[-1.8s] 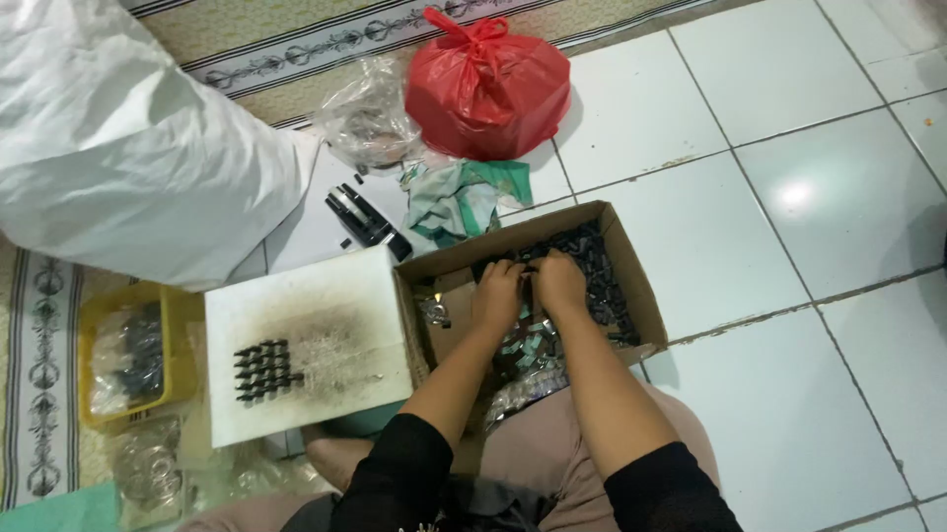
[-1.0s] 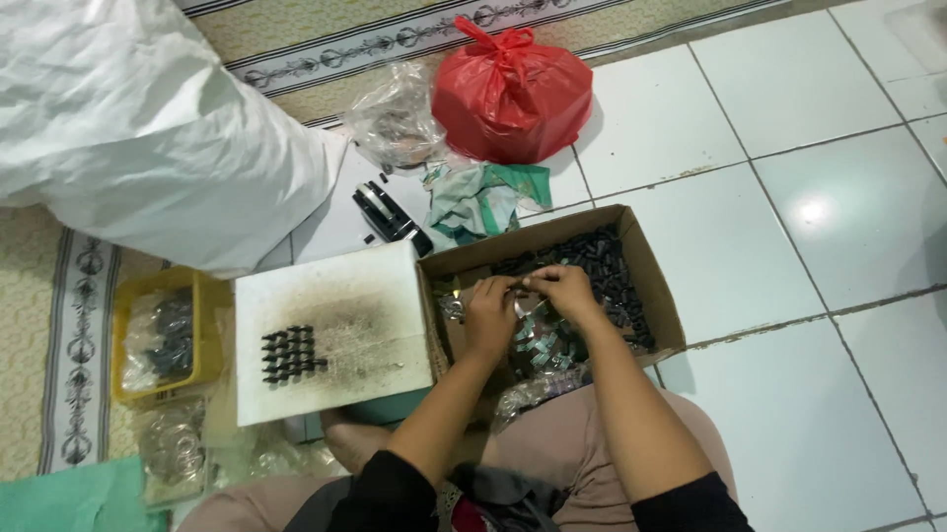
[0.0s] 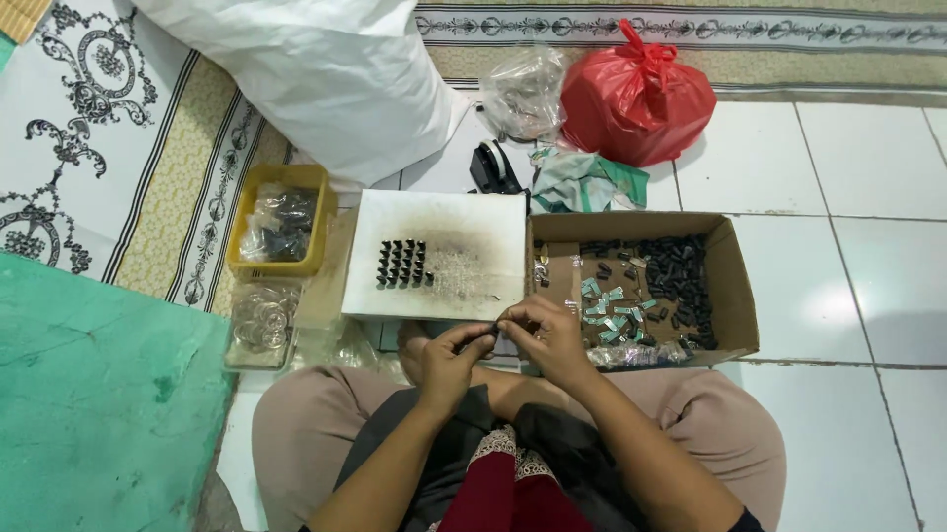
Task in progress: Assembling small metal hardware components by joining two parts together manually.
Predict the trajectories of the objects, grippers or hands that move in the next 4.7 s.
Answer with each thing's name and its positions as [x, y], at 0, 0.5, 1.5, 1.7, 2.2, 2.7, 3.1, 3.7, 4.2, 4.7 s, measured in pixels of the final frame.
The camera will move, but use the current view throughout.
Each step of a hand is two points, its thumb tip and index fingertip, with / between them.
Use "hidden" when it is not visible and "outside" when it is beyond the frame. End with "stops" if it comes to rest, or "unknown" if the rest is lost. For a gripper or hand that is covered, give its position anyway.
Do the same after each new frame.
small black hardware piece: [496, 327] [479, 328] [443, 269] [429, 268] [426, 272] [430, 272] [431, 272] [431, 280] stops
left hand: [493, 338]/[490, 325] [479, 337]/[477, 323] [432, 301]/[427, 286] [443, 302]/[436, 289] [445, 301]/[440, 289] [443, 304]/[437, 292] [449, 309]/[442, 302] [447, 306]/[440, 296] [453, 303]/[450, 295] [518, 330]/[523, 317]
right hand: [500, 322]/[501, 318] [483, 325]/[482, 324] [449, 270]/[450, 263] [438, 266]/[438, 259] [434, 269]/[434, 263] [438, 274]/[437, 264] [443, 276]/[438, 264] [444, 266]/[437, 260] [473, 251]/[473, 242] [672, 271]/[678, 264]

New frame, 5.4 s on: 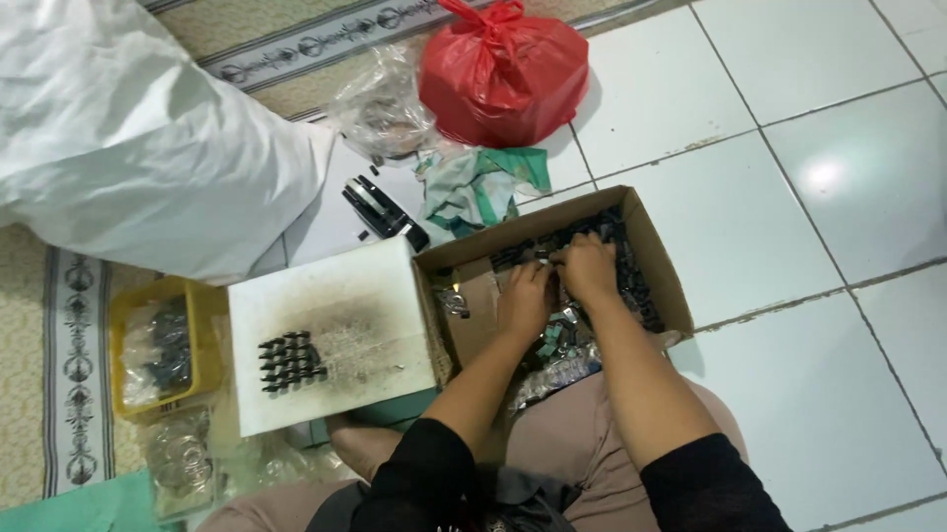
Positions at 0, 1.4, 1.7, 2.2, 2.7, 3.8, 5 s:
small black hardware piece: hidden [418, 372] [389, 407] [364, 418] [363, 406] [313, 350] [314, 356]
left hand: [545, 290]/[551, 272] [421, 383]/[407, 356] [375, 417]/[378, 406] [364, 412]/[370, 408] [371, 402]/[376, 393] [351, 389]/[351, 378] [413, 416]/[411, 407]
right hand: [557, 265]/[562, 257] [478, 319]/[478, 311] [385, 418]/[384, 408] [340, 440]/[343, 433] [339, 428]/[339, 426] [317, 354]/[311, 346] [551, 290]/[551, 276]

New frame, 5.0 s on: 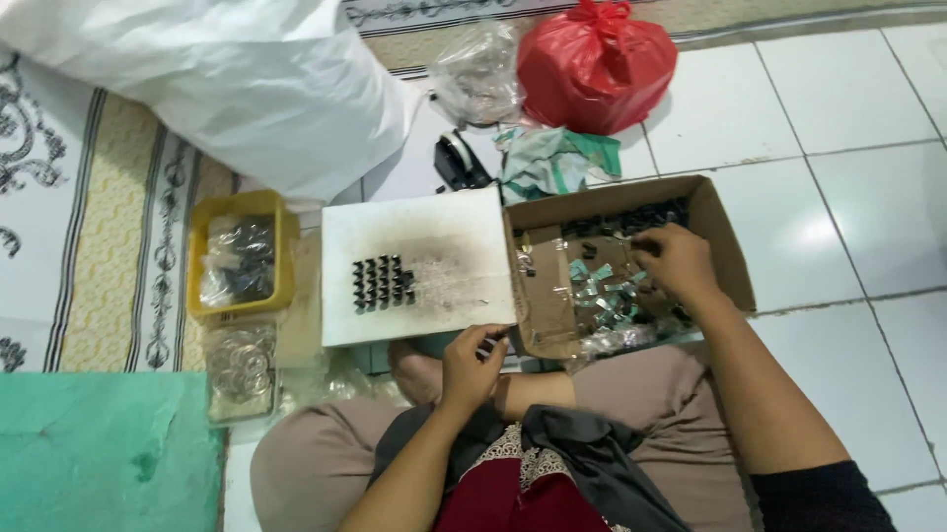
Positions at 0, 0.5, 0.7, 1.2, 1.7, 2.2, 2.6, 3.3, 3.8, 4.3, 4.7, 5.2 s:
small black hardware piece: hidden hidden hidden [627, 278] [591, 281] [488, 317] [470, 321] [453, 317] [445, 316] [430, 304] [428, 274] [405, 265]
left hand: [505, 340]/[505, 331] [601, 313]/[605, 305] [622, 302]/[627, 294] [631, 282]/[630, 274] [602, 289]/[589, 274] [488, 329]/[481, 315] [470, 328]/[464, 318] [453, 319]/[449, 311] [446, 317]/[440, 308] [430, 311]/[427, 306] [440, 309]/[434, 305] [444, 309]/[438, 303]
right hand: [637, 250]/[638, 239] [668, 276]/[667, 281] [659, 273]/[664, 277] [630, 272]/[629, 270] [655, 273]/[655, 279] [660, 267]/[659, 277] [525, 310]/[527, 299] [455, 319]/[460, 313] [449, 318]/[448, 315] [433, 308]/[431, 295] [431, 277]/[429, 265] [413, 267]/[408, 260]

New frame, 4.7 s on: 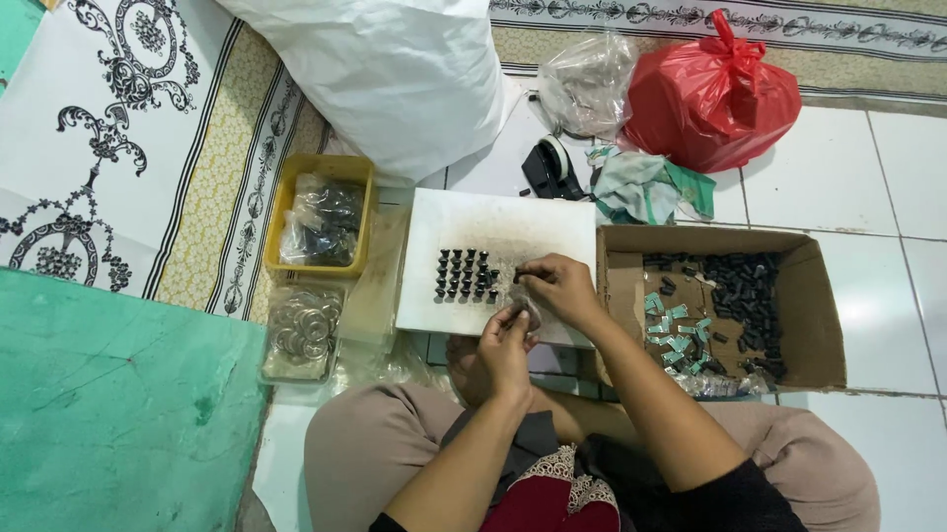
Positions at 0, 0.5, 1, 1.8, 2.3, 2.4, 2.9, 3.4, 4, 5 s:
small black hardware piece: [518, 275] [497, 261] stops
small black hardware piece: hidden hidden hidden hidden [695, 328] [694, 330] [678, 324] [570, 332] [570, 338] [546, 330]
left hand: [527, 313]/[518, 308] [531, 314]/[523, 307] [536, 318]/[527, 308] [662, 344]/[669, 333] [690, 337]/[708, 320] [687, 335]/[698, 331] [690, 334]/[686, 322] [594, 347]/[577, 327] [572, 350]/[560, 335] [549, 341]/[541, 329]
right hand: [522, 279]/[522, 267] [504, 265]/[500, 256] [523, 267]/[515, 253] [732, 331]/[729, 333] [703, 332]/[700, 330] [712, 334]/[703, 331] [714, 324]/[712, 331] [720, 328]/[715, 323] [586, 345]/[582, 337] [555, 331]/[550, 327]

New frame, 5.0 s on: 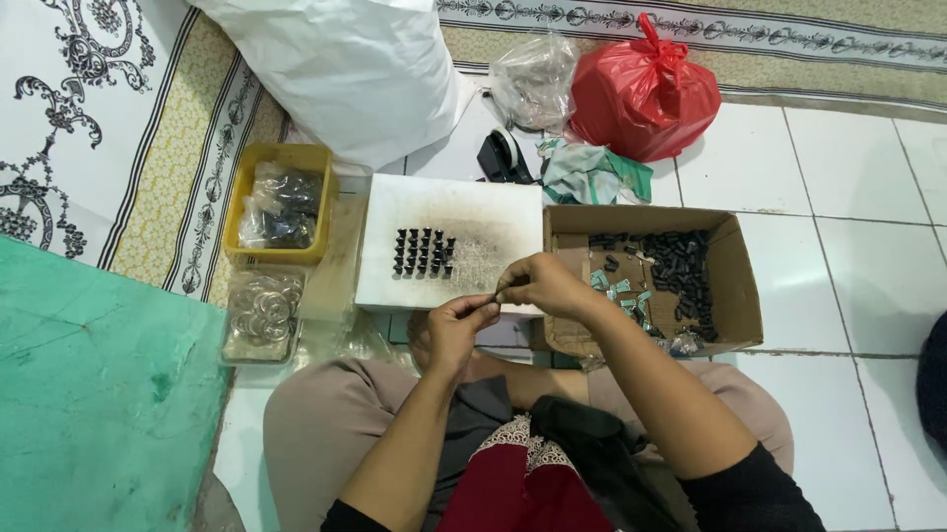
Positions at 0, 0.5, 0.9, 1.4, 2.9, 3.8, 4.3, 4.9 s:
small black hardware piece: [496, 297] [487, 288] [473, 276] [460, 231] [451, 235] stops
small black hardware piece: hidden hidden hidden hidden hidden hidden [616, 250] [561, 290]
left hand: [498, 307]/[492, 297] [485, 295]/[479, 285] [474, 287]/[467, 274] [497, 296]/[492, 284] [589, 287]/[597, 277] [599, 253]/[600, 247] [615, 253]/[620, 245] [556, 295]/[558, 287]
right hand: [502, 295]/[498, 293] [490, 292]/[491, 287] [478, 284]/[478, 272] [465, 230]/[465, 221] [641, 273]/[640, 265] [619, 255]/[615, 250] [620, 254]/[612, 251] [565, 294]/[564, 288]

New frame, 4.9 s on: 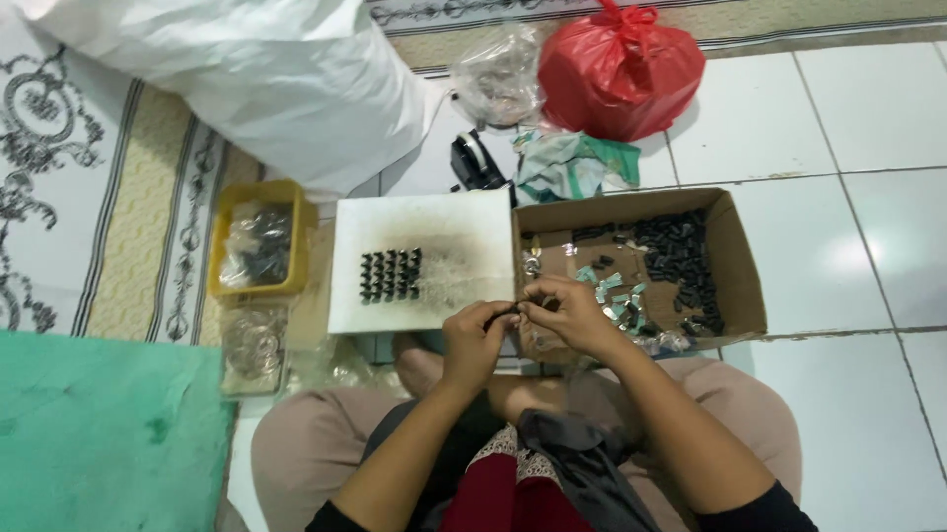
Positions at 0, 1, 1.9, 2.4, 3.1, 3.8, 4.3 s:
small black hardware piece: [516, 306] [448, 323] [423, 294] stops
left hand: [511, 311]/[512, 303] [452, 331]/[446, 320] [421, 316]/[417, 302] [427, 318]/[423, 305] [500, 330]/[505, 316] [593, 251]/[592, 240] [582, 247]/[588, 239]
right hand: [520, 310]/[518, 304] [448, 320]/[444, 316] [430, 295]/[431, 286] [429, 295]/[430, 284] [581, 275]/[580, 263] [611, 253]/[607, 238] [611, 251]/[606, 238]

